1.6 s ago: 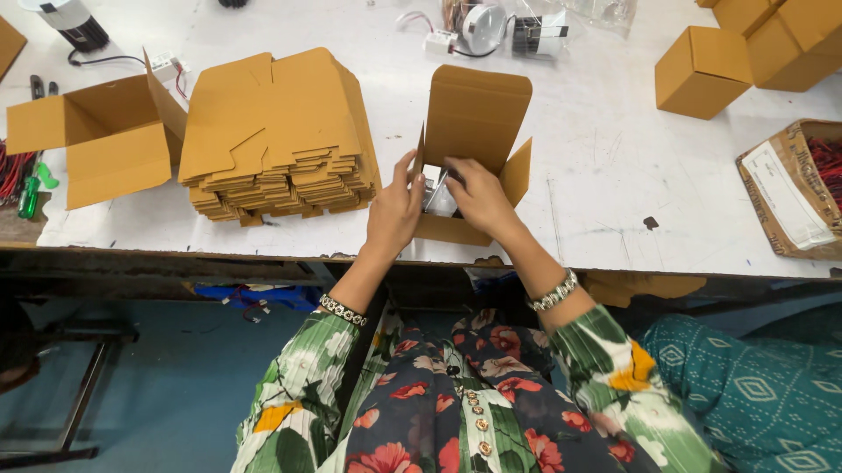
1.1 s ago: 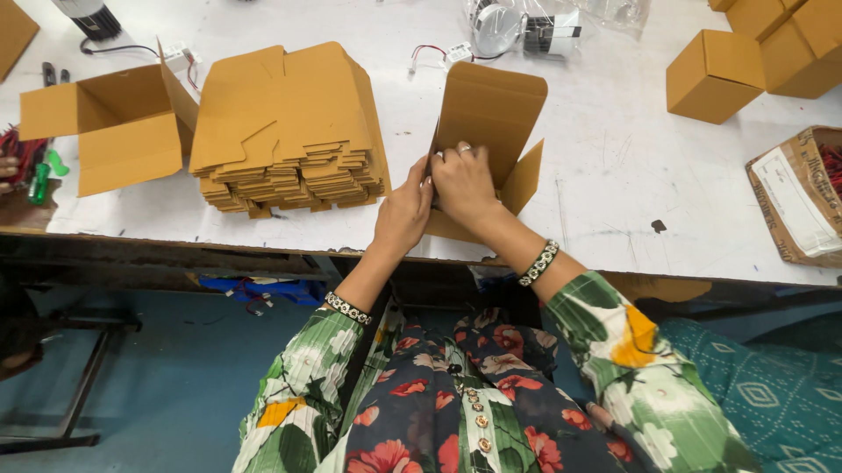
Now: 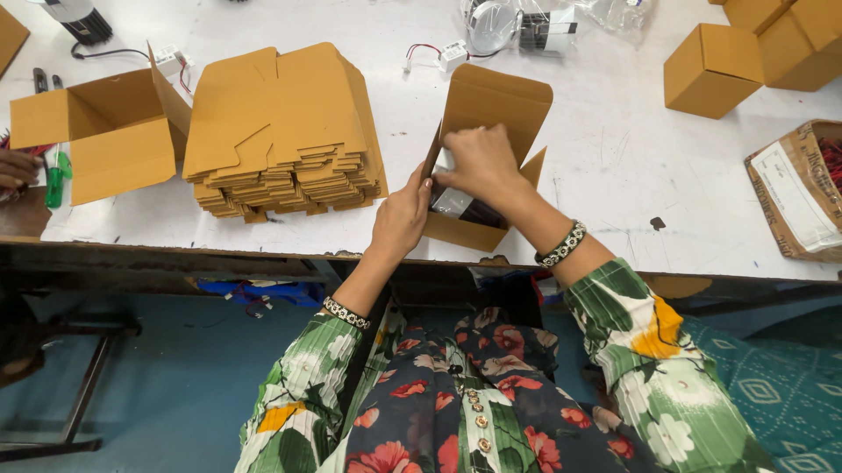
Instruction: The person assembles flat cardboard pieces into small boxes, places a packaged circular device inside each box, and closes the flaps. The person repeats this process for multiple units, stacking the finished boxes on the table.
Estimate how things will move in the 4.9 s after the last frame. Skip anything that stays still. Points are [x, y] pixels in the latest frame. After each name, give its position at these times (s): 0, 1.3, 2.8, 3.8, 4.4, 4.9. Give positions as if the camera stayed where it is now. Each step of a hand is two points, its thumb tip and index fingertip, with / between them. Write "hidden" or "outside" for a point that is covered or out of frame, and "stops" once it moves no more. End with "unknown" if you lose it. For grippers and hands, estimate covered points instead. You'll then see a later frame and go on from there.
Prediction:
small brown cardboard box: [479, 184] [472, 181] [460, 198] [461, 198] [481, 200] [495, 193]
left hand: [428, 180]/[428, 159] [424, 143]/[420, 132] [451, 231]/[440, 197] [443, 243]/[454, 221] [401, 223]/[401, 208] [404, 215]/[401, 206]
right hand: [438, 180]/[452, 157] [563, 172]/[565, 164] [478, 231]/[475, 183] [479, 231]/[475, 219] [495, 242]/[492, 180] [489, 247]/[484, 191]

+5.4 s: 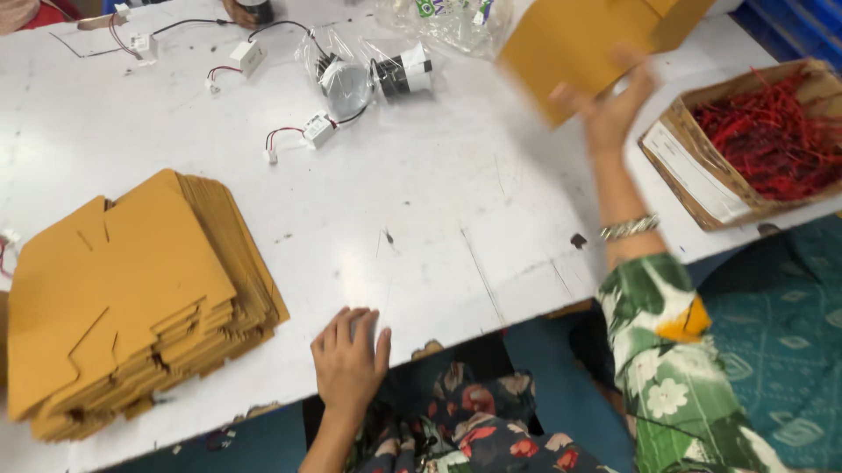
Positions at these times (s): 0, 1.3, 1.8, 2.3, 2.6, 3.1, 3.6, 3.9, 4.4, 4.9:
small brown cardboard box: [572, 53] [601, 94] stops
small brown cardboard box: outside outside outside outside outside outside [98, 279] [271, 192] [356, 264] [356, 264]
flat brown cardboard box blank: [116, 289] [116, 289] [60, 280] [36, 240] [105, 271] [105, 280] stops
left hand: [384, 330]/[372, 312] [304, 301]/[267, 284] [167, 249]/[161, 255] [2, 272]/outside [74, 337]/[69, 319] outside unknown
right hand: [557, 90]/[621, 53] [428, 319]/[426, 312] [437, 306]/[432, 300] [436, 306]/[432, 302] [442, 309]/[438, 306] [448, 310]/[445, 304] [451, 311]/[448, 310] [493, 288]/[482, 284] [483, 307]/[464, 299] [477, 141]/[477, 141]

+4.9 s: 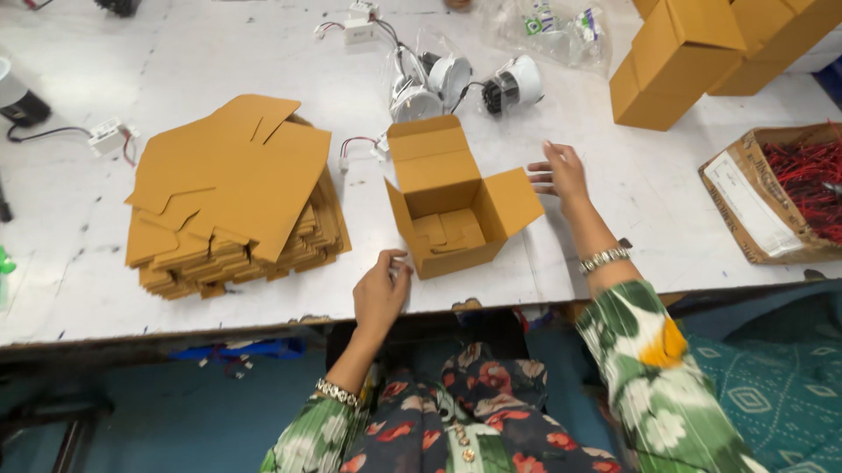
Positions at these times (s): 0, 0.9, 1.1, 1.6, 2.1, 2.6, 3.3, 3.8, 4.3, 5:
bagged round LED light: [512, 87] [501, 79] [529, 102] [710, 197] outside hidden [481, 453] [457, 456] [445, 455] [399, 454]
left hand: [403, 269]/[401, 258] [422, 279]/[414, 276] [429, 276]/[418, 272] [473, 292]/[461, 258] [466, 323]/[458, 277] [493, 381]/[490, 343] [435, 388]/[443, 351] [466, 396]/[450, 362] [453, 350]/[451, 314] [381, 234]/[358, 205]
right hand: [552, 142]/[549, 146] [490, 111]/[537, 105] [514, 131]/[539, 134] [686, 174]/[666, 157] outside/[772, 164] [806, 275]/[707, 221] [483, 404]/[496, 335] [468, 440]/[473, 356] [468, 409]/[473, 338] [478, 324]/[494, 244]

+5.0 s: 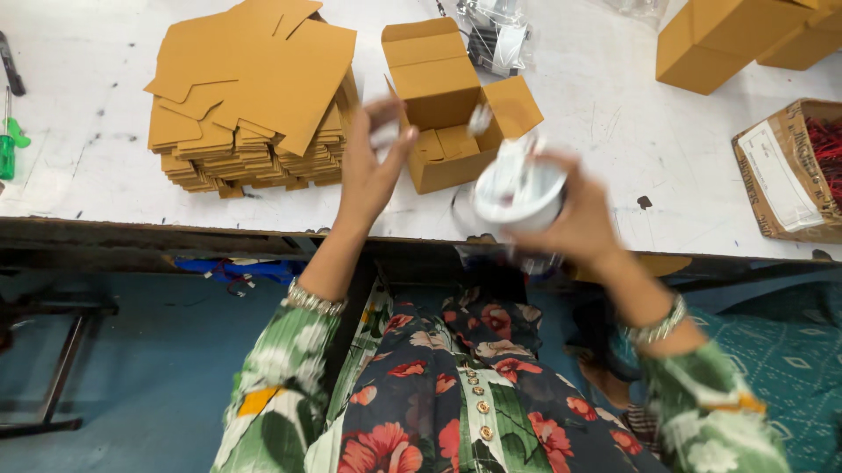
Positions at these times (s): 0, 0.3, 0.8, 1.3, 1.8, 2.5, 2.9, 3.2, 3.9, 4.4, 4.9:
small brown cardboard box: [450, 134] [450, 143] [453, 145] [452, 147] [449, 140] [446, 137] [445, 140] [441, 140] [446, 138] [444, 134] [460, 152]
bagged round LED light: [520, 194] [459, 97] [445, 136] [445, 131] [457, 137] [456, 136] [448, 139] [448, 140] [451, 142] [453, 137] [446, 162]
left hand: [417, 141]/[396, 110] [409, 115]/[392, 92] [407, 131]/[399, 101] [397, 112]/[377, 85] [421, 76]/[413, 61] [396, 79]/[395, 53] [399, 104]/[394, 78] [388, 92]/[371, 61] [443, 94]/[445, 91] [432, 109]/[439, 108] [448, 135]/[442, 135]
right hand: [504, 238]/[531, 159] [475, 141]/[455, 72] [462, 171]/[422, 131] [457, 174]/[424, 118] [478, 177]/[470, 168] [444, 158]/[449, 127] [453, 168]/[441, 122] [451, 167]/[445, 120] [457, 165]/[450, 124] [456, 164]/[450, 106] [465, 170]/[448, 135]

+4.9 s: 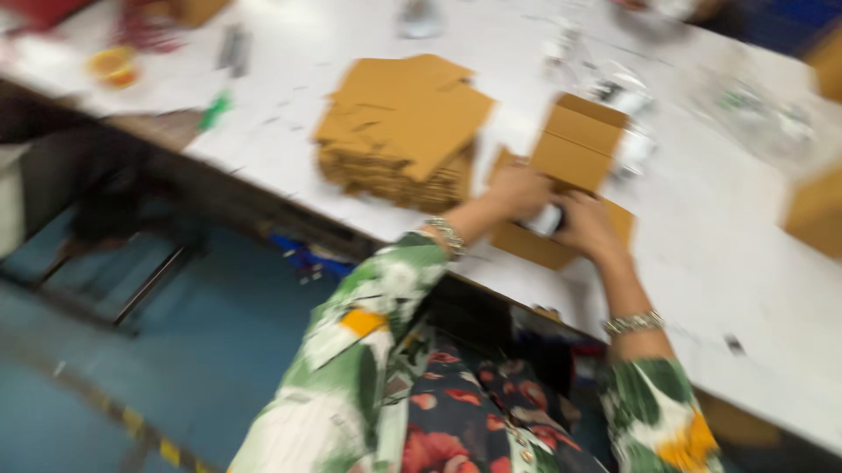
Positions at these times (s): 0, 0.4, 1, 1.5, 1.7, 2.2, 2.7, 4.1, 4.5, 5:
small brown cardboard box: [553, 217] [574, 205] [552, 204] [552, 210] [549, 214] [552, 222] [554, 231] [564, 236] [562, 231] [667, 255]
bagged round LED light: [546, 218] [557, 225] [576, 217] [562, 216] [567, 224] [567, 224] hidden hidden hidden hidden
left hand: [547, 198]/[541, 197] [561, 196]/[547, 187] [539, 221]/[557, 185] [542, 223]/[546, 195] [525, 153]/[529, 135] [542, 201]/[529, 176] [516, 203]/[538, 202] [519, 264]/[533, 252] [510, 252]/[529, 244] [514, 256]/[510, 223]
right hand: [553, 234]/[547, 198] [603, 222]/[623, 211] [631, 229]/[611, 216] [565, 201]/[583, 184] [564, 204]/[580, 187] [571, 210]/[582, 188] [601, 226]/[586, 215] [567, 276]/[571, 261] [558, 284]/[575, 242] [633, 288]/[684, 271]

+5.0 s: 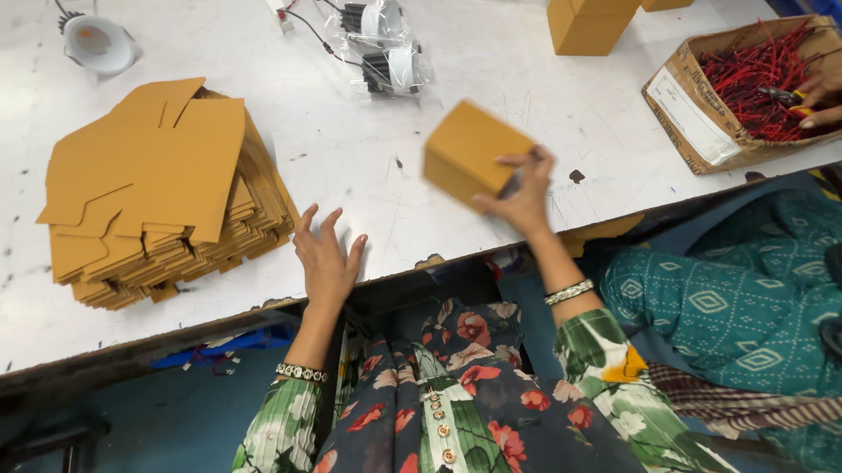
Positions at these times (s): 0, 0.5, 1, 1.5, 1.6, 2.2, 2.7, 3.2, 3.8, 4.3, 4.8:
small brown cardboard box: [476, 158] [591, 77] [595, 56] [592, 48] [597, 50] [597, 50] [589, 43] outside stops
flat brown cardboard box blank: [147, 158] [147, 158] [147, 158] [147, 158] [147, 158] [154, 146] [151, 144] [169, 156] [145, 103] [351, 144] [383, 197]
left hand: [363, 238]/[337, 212] [369, 236]/[354, 218] [371, 235]/[355, 221] [366, 230]/[350, 217] [366, 229]/[352, 215] [243, 173]/[198, 164] [235, 180]/[194, 168] [243, 211]/[204, 185] [201, 127]/[180, 125] [277, 131]/[276, 120] [269, 203]/[249, 185]
right hand: [475, 197]/[501, 159] [568, 109]/[611, 84] [575, 90]/[616, 65] [577, 88]/[618, 49] [559, 99]/[594, 69] [516, 147]/[540, 130] [542, 67]/[599, 65] [546, 15]/outside [637, 40]/[640, 25] [487, 172]/[494, 94] [395, 163]/[375, 136]

